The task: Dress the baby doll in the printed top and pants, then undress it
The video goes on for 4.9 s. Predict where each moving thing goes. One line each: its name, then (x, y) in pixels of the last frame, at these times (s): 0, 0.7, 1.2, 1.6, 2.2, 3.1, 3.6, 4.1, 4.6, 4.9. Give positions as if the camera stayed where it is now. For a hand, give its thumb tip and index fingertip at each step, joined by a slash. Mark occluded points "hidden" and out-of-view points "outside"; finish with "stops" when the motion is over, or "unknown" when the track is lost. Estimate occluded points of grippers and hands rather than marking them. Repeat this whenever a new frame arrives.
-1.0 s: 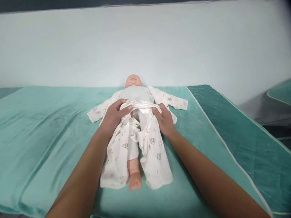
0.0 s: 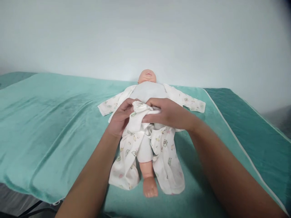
white printed baby pants: (148, 136) (148, 138) (146, 138) (149, 137) (150, 141) (152, 160) (154, 171) (155, 174) (151, 172) (152, 171)
left hand: (137, 109)/(134, 108) (144, 111)/(147, 109) (134, 105)/(142, 105) (147, 122)/(149, 113) (142, 108)/(146, 106) (157, 158)/(155, 143) (153, 209)/(149, 196) outside/(148, 213) (133, 213)/(129, 203) (140, 210)/(137, 203)
right hand: (145, 118)/(148, 115) (147, 98)/(147, 105) (145, 110)/(143, 105) (141, 105)/(144, 104) (145, 114)/(139, 106) (150, 154)/(149, 145) (155, 162)/(150, 155) (157, 164)/(156, 164) (152, 171)/(155, 164) (151, 170)/(155, 162)

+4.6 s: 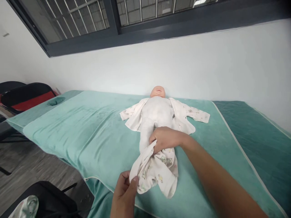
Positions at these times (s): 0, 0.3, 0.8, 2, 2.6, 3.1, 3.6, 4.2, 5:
white printed baby pants: (157, 168) (157, 167) (158, 162) (154, 144) (155, 139) (155, 141) stops
left hand: (138, 174)/(137, 175) (143, 172)/(142, 175) (138, 153)/(139, 155) (137, 125)/(137, 123) (133, 120)/(135, 121) (130, 113)/(130, 112) (136, 115)/(136, 116) (123, 114)/(123, 113) (141, 119)/(140, 118)
right hand: (153, 156)/(157, 153) (153, 155)/(156, 151) (152, 154)/(157, 146) (154, 125)/(156, 126) (167, 116)/(167, 117) (182, 110)/(183, 107) (183, 112)/(184, 116) (197, 117)/(199, 117) (160, 126)/(162, 125)

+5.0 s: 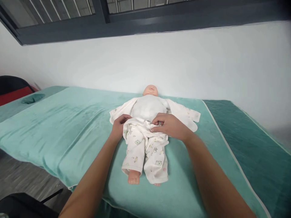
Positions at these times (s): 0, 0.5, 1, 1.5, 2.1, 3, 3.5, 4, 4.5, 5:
baby doll: (149, 108) (149, 108) (149, 108) (149, 108) (149, 108) (149, 108) (148, 103) stops
left hand: (132, 120)/(131, 119) (134, 125)/(132, 125) (131, 127)/(131, 129) (127, 125)/(130, 118) (134, 117)/(136, 111) (135, 110)/(135, 112) (138, 111)/(141, 113) (136, 111)/(140, 110) stops
right hand: (151, 128)/(154, 127) (149, 122)/(146, 123) (139, 124)/(147, 128) (153, 111)/(157, 117) (162, 113)/(163, 113) (160, 113)/(164, 118) (159, 120)/(161, 118) (159, 116)/(162, 115) (156, 119)/(159, 124) (157, 118)/(155, 111)

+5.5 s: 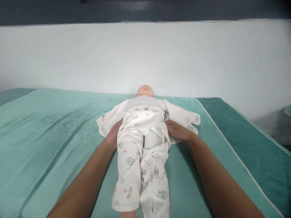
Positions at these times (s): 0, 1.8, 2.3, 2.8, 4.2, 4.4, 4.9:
right hand: (157, 128)/(161, 134) (151, 141)/(148, 137) (152, 142)/(149, 138) (160, 126)/(165, 132) (157, 122)/(154, 118) (156, 122)/(154, 115) (157, 122)/(156, 116)

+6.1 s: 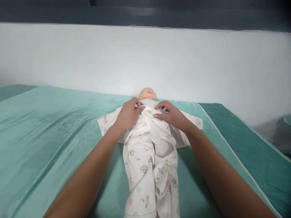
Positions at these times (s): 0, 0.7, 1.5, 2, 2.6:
white printed baby pants: (151, 154) (150, 148) (149, 149) (150, 151) (152, 148)
left hand: (145, 107)/(141, 110) (134, 105)/(131, 107) (133, 118)/(133, 120) (136, 126)/(140, 121) (139, 127)/(142, 119)
right hand: (154, 115)/(155, 111) (162, 104)/(165, 112) (163, 117)/(163, 119) (163, 125)/(160, 119) (162, 120)/(160, 120)

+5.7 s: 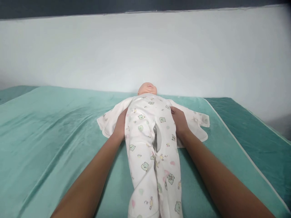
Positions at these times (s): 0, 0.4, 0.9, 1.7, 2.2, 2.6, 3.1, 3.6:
white printed baby pants: (153, 148) (150, 145) (150, 141) (151, 145) stops
right hand: (166, 112)/(165, 114) (161, 104)/(159, 104) (155, 102)/(161, 107) (157, 100)/(151, 99) (170, 127)/(165, 114) (164, 215)/(156, 207) outside outside

